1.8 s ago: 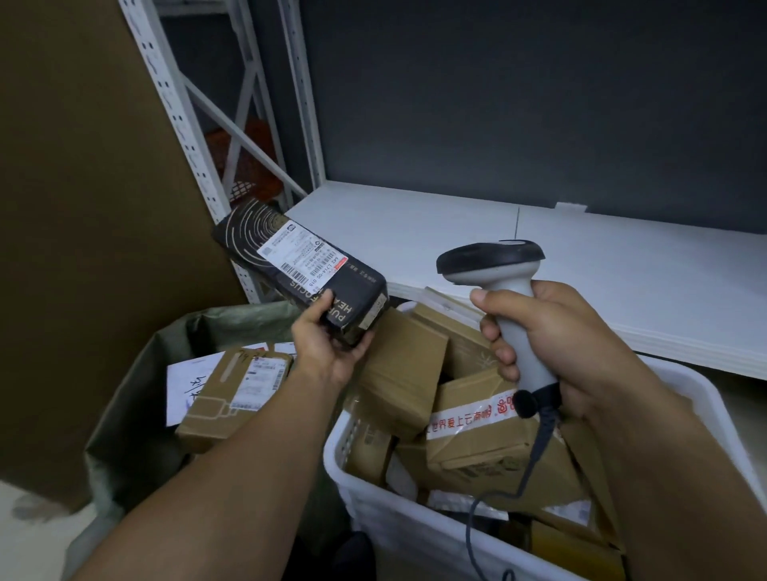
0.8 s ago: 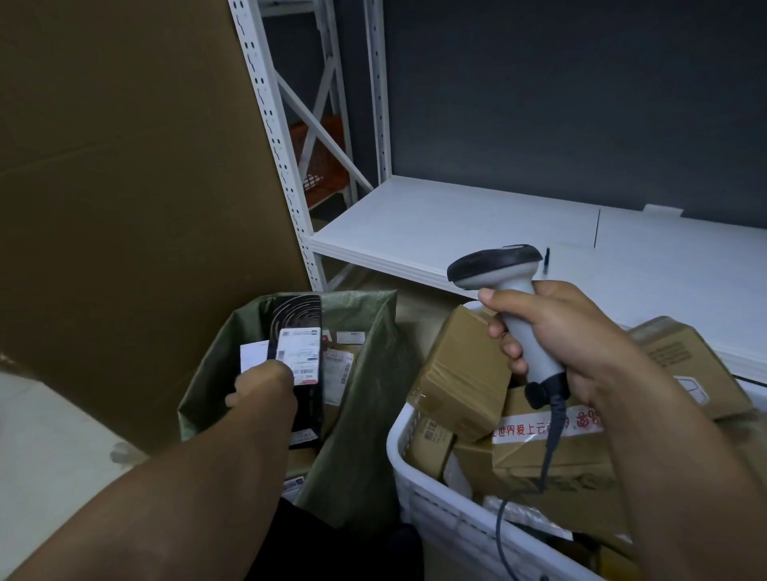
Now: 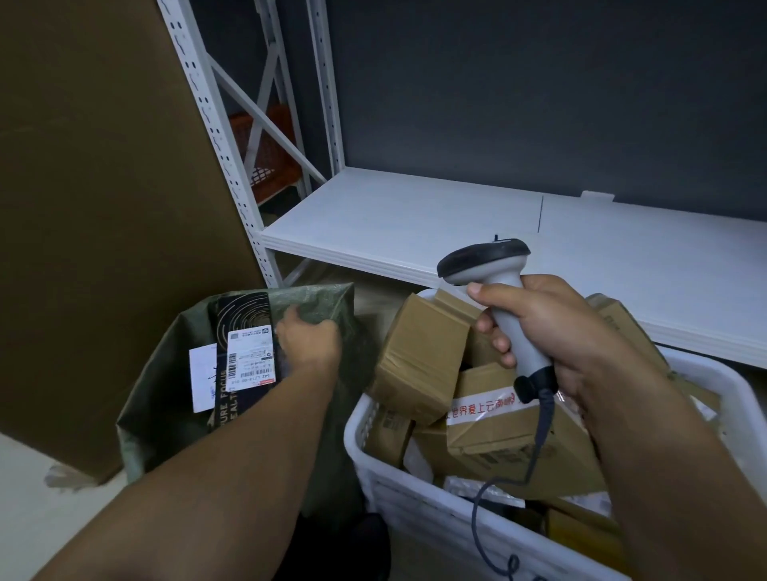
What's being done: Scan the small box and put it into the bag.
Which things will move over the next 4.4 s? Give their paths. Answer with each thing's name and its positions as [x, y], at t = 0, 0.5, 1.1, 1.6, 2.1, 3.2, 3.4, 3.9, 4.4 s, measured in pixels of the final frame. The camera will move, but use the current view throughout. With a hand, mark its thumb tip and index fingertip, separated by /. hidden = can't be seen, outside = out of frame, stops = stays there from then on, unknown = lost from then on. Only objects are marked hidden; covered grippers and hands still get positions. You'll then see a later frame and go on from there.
handheld barcode scanner: [500, 295] [539, 312] [573, 298] [579, 283] [575, 284] [594, 284] [589, 285] [599, 289] [604, 293]
small cardboard box with blue-edged label: [419, 357] [419, 357] [438, 301] [471, 276] [508, 296] [433, 294] [427, 302] [407, 296] [415, 283]
left hand: [328, 329]/[307, 307] [466, 393]/[423, 325] [441, 290]/[418, 287] [425, 287]/[468, 284] [486, 288]/[485, 305] [423, 343]/[409, 301] [418, 345]/[403, 307] [395, 351]/[385, 300] [409, 331]/[398, 300]
right hand: [466, 288]/[473, 304] [507, 303]/[514, 317] [539, 288]/[542, 300] [551, 269]/[545, 273] [544, 273]/[544, 274] [558, 266]/[559, 286] [553, 271]/[557, 291] [563, 272]/[566, 292] [568, 288]/[576, 300]

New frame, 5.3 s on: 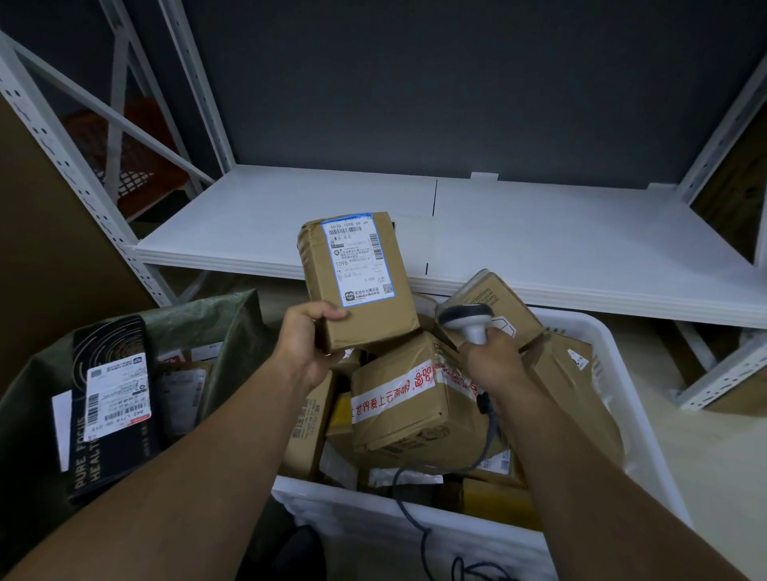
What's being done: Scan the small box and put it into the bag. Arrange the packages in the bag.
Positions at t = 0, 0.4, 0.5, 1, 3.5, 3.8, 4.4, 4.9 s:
long black box: [114, 401] [114, 401] [114, 401] [114, 401] [114, 401] [114, 401] [114, 401] [47, 379]
small cardboard box with blue-edged label: [357, 279] [356, 282] [357, 284] [364, 293] [57, 458] [57, 458] [57, 458] outside
green woven bag: [120, 437] [120, 437] [120, 437] [120, 437] [79, 527] [84, 529] [109, 498] [27, 484]
left hand: [347, 319]/[352, 304] [345, 320]/[352, 305] [346, 321]/[353, 305] [349, 331]/[355, 315] outside outside outside outside
right hand: [465, 341]/[467, 335] [463, 354]/[466, 350] [461, 358]/[466, 353] [449, 345]/[474, 337] outside/[56, 400] [158, 374]/[180, 361] [195, 367]/[195, 370] [177, 235]/[181, 231]

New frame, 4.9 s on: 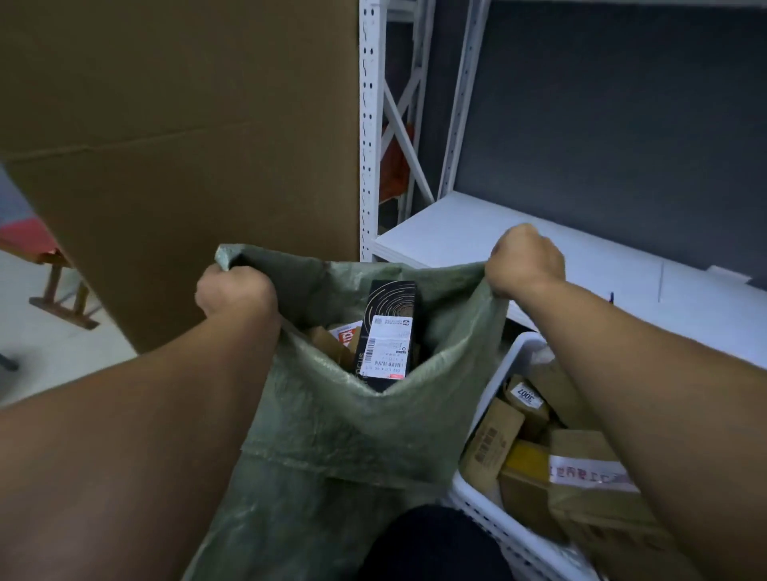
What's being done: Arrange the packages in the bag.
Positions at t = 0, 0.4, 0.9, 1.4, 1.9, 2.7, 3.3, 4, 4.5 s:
long black box: [388, 338] [420, 399] [428, 394] [428, 394] [428, 394] [342, 267] hidden hidden hidden
small cardboard box with blue-edged label: [326, 345] hidden hidden hidden hidden hidden [345, 366] [335, 409] [333, 420]
green woven bag: [360, 407] [393, 436] [391, 441] [392, 442] [388, 448] [369, 317] [373, 335] [385, 364] [407, 382]
left hand: [232, 279]/[235, 265] [252, 314]/[244, 319] [295, 313]/[287, 283] [315, 319]/[304, 319] [319, 328]/[308, 328] [266, 146]/[267, 153] [263, 187]/[265, 195] [271, 235]/[256, 219] [319, 255]/[311, 208]
right hand: [506, 262]/[501, 257] [511, 300]/[513, 294] [461, 317]/[479, 332] [476, 341]/[467, 324] [433, 333]/[446, 311] [476, 113]/[470, 117] [496, 191]/[493, 190] [513, 242]/[517, 231] [510, 279]/[522, 244]

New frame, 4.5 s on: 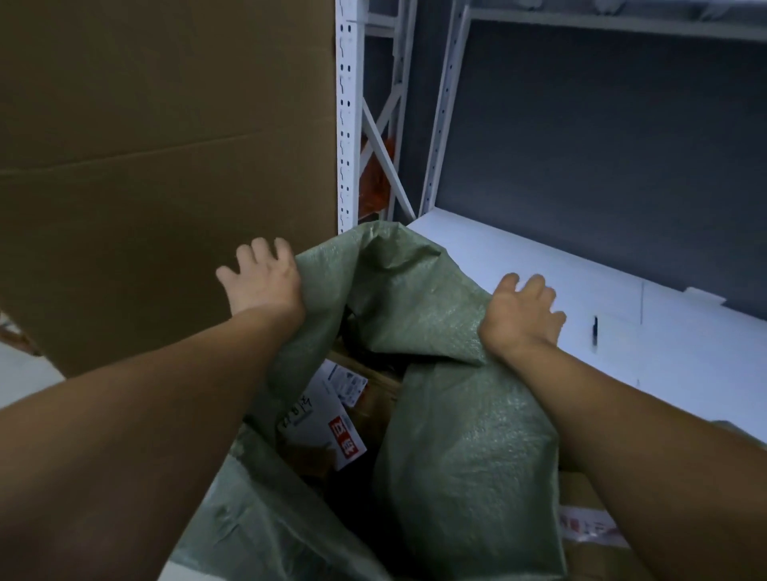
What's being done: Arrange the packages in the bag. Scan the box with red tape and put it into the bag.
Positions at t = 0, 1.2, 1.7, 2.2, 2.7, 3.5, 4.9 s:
handheld barcode scanner: hidden hidden [725, 533] [725, 533] [725, 533] [726, 531] outside
green woven bag: [389, 413] [372, 408] [368, 404] [332, 363] stops
cardboard box with red-lettered tape: [593, 531] [593, 531] [593, 531] [593, 531] [593, 531] [599, 541] [650, 458]
left hand: [290, 293]/[282, 242] [305, 331]/[269, 293] [369, 347]/[345, 318] [566, 400]/[545, 356] [684, 501]/[642, 480] [703, 530]/[612, 470] [688, 432]/[702, 444]
right hand: [497, 320]/[509, 281] [412, 381]/[410, 340] [430, 403]/[431, 378] [652, 484]/[642, 453] [766, 551]/[754, 538] [730, 545]/[741, 536] outside

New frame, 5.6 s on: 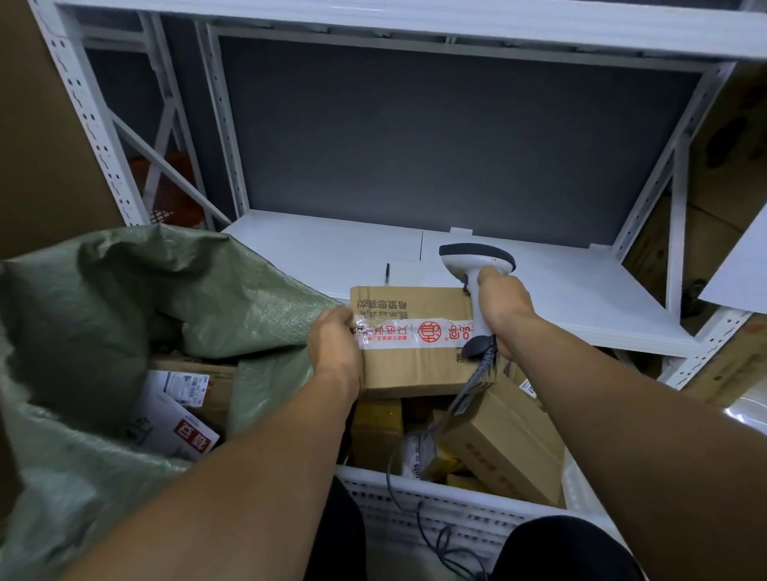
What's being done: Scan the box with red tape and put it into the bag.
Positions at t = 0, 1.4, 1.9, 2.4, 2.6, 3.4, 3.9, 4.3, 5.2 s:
handheld barcode scanner: [478, 278] [489, 281] [496, 286] [500, 297] [500, 294] [488, 287] [466, 284] [473, 271] [482, 246]
cardboard box with red-lettered tape: [415, 340] [406, 327] [415, 327] [429, 330] [429, 324] [426, 308] [411, 313] [404, 324] [385, 324]
left hand: [351, 321]/[362, 321] [352, 331]/[367, 320] [357, 317]/[366, 325] [393, 341]/[394, 340] [402, 345]/[394, 345] [396, 326]/[378, 344] [377, 299]/[341, 305] [354, 295]/[332, 296] [338, 301]/[311, 305]
right hand: [478, 278]/[470, 290] [496, 281]/[504, 291] [502, 285]/[507, 295] [504, 298]/[513, 304] [500, 296]/[509, 300] [486, 284]/[496, 289] [447, 294]/[449, 295] [460, 288]/[462, 290] [467, 264]/[475, 270]

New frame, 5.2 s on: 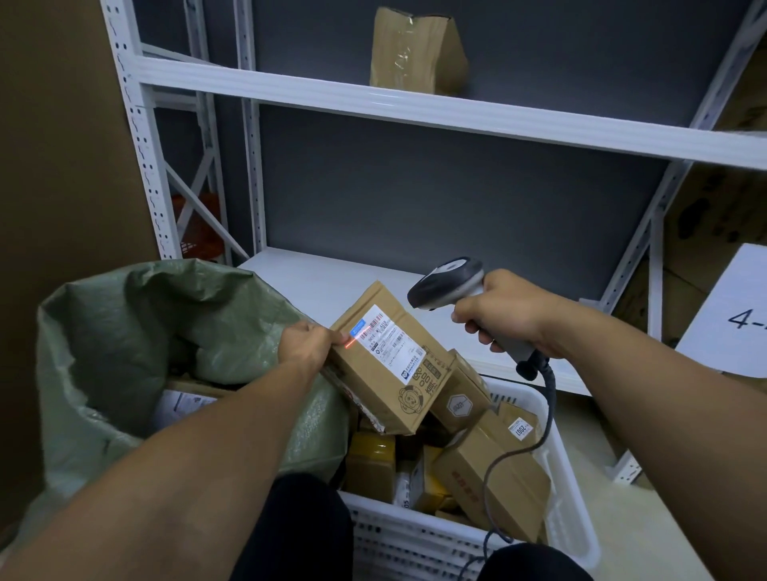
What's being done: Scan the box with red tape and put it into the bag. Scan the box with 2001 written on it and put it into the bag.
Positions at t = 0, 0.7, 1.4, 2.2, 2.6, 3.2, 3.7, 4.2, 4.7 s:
handheld barcode scanner: [467, 300] [475, 304] [406, 273] [340, 310] [384, 316] [453, 358] [472, 370] [462, 362] [460, 354]
cardboard box with red-lettered tape: [386, 359] [393, 371] [329, 301] [235, 431] [228, 435] stops
cardboard box with white hexagon logo: [459, 395] [459, 395] [459, 395] [459, 395] [459, 395] [459, 395] [449, 384] [446, 384] [443, 370]
left hand: [347, 335]/[324, 338] [349, 351]/[320, 348] [278, 323]/[273, 332] [229, 392]/[215, 387] unknown
right hand: [455, 313]/[461, 318] [465, 322]/[475, 329] [393, 288]/[399, 291] [336, 323]/[341, 324] [381, 328]/[383, 327] [442, 366]/[445, 366] [461, 372]/[463, 375] [449, 366]/[452, 364] [446, 354]/[450, 352]

